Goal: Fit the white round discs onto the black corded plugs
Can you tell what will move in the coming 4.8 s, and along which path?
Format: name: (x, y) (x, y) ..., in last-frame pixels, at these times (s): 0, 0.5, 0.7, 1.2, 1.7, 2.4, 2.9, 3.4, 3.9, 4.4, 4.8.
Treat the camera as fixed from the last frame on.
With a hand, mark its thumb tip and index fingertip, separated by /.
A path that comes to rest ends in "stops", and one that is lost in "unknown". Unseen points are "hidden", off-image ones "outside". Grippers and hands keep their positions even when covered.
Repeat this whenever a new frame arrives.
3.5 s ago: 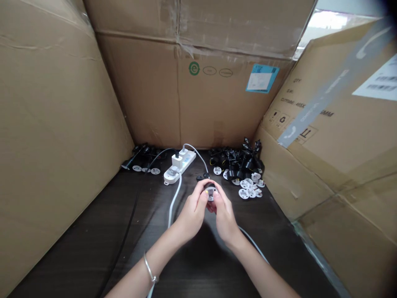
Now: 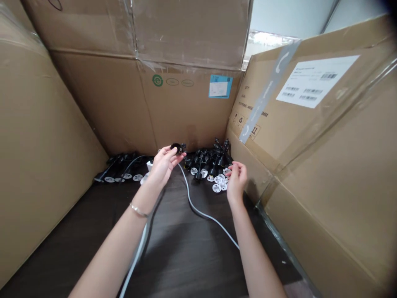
black corded plug: (177, 150) (178, 182) (177, 183) (180, 187) (179, 186) (180, 186) (181, 184) (182, 185) stops
white round disc: (216, 188) (211, 187) (195, 175) (185, 182) (181, 186) (182, 186) (181, 185) (183, 187) stops
left hand: (178, 151)/(174, 151) (176, 179)/(180, 174) (174, 179)/(180, 176) (176, 182)/(186, 179) (174, 181)/(183, 176) (174, 181)/(184, 176) (180, 185)/(179, 171) (181, 188)/(177, 171) (183, 189)/(179, 172) (184, 192)/(183, 174) (180, 185)/(184, 176)
right hand: (233, 168)/(229, 167) (211, 188)/(208, 182) (196, 180)/(196, 171) (189, 188)/(186, 174) (184, 193)/(179, 180) (186, 191)/(182, 181) (187, 187)/(189, 174) (182, 189)/(180, 177) (186, 187)/(181, 176) stops

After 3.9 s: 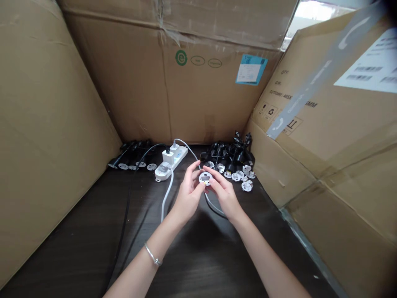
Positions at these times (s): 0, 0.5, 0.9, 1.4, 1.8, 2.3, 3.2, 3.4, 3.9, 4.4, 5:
left hand: (207, 182)/(200, 162) (207, 185)/(206, 165) (203, 177)/(206, 168) (204, 176)/(207, 168) (205, 180)/(207, 166) (206, 181)/(207, 164) (209, 186)/(211, 169) (210, 186)/(211, 168) (206, 182)/(206, 165) stops
right hand: (209, 179)/(204, 167) (207, 182)/(204, 170) (209, 180)/(203, 170) (211, 179)/(204, 172) (210, 180)/(205, 170) (211, 179)/(205, 170) (213, 183)/(206, 175) (213, 184)/(206, 174) stops

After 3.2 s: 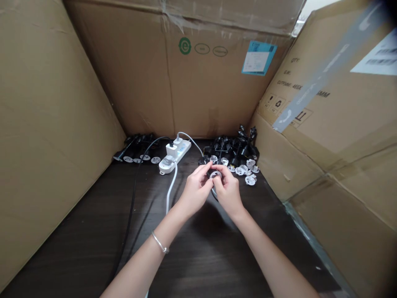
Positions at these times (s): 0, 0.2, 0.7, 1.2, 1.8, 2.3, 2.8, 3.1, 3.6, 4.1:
black corded plug: (213, 175) (214, 174) (210, 173) (208, 173) (208, 174) (208, 173) (117, 126) (121, 148) (128, 148) (127, 149)
white round disc: (214, 175) (216, 175) (211, 173) (208, 174) (209, 175) (209, 175) (127, 137) (123, 152) (129, 153) (126, 155)
left hand: (213, 179)/(215, 161) (214, 179)/(215, 161) (210, 174)/(209, 157) (206, 171)/(204, 159) (211, 177)/(207, 159) (212, 179)/(207, 156) (122, 137)/(131, 129) (118, 156)/(134, 146) (123, 156)/(132, 145) (190, 156)/(192, 142)
right hand: (217, 176)/(210, 168) (217, 177)/(210, 167) (217, 172)/(210, 162) (214, 174)/(207, 164) (216, 173)/(209, 164) (215, 174)/(210, 165) (216, 177)/(221, 158) (218, 175)/(223, 156) (223, 168)/(217, 163) (211, 155)/(207, 148)

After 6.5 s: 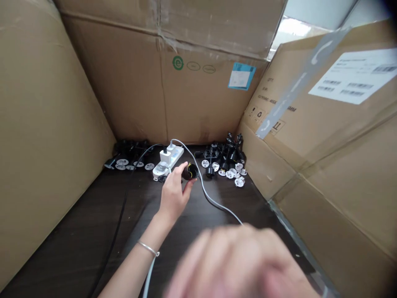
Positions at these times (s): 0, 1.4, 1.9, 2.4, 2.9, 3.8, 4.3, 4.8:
black corded plug: (189, 172) (195, 175) (201, 180) (200, 179) (200, 179) (191, 170) (188, 170) (191, 173)
white round disc: hidden (202, 169) (205, 170) (208, 170) (205, 171) (197, 165) (190, 167) (192, 171)
left hand: (193, 179)/(187, 164) (195, 182)/(196, 168) (196, 183)/(201, 172) (194, 182)/(201, 171) (193, 182)/(200, 171) (195, 175)/(194, 162) (191, 174)/(190, 161) (190, 170)/(192, 164)
right hand: (301, 279)/(249, 250) (202, 176)/(204, 164) (209, 172)/(203, 165) (214, 171)/(207, 165) (209, 173)/(204, 168) (201, 172)/(196, 161) (189, 185)/(189, 164) (197, 174)/(198, 162)

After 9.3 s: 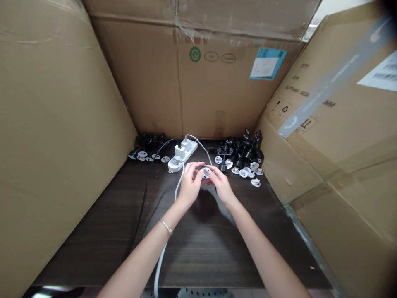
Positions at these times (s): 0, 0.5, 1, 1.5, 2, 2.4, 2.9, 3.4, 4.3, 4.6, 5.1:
left hand: (202, 170)/(205, 164) (204, 171)/(207, 163) (206, 172)/(208, 161) (206, 173)/(210, 166) (207, 170)/(210, 163) (209, 172)/(212, 165) (207, 170)/(210, 162) (205, 168)/(211, 166) stops

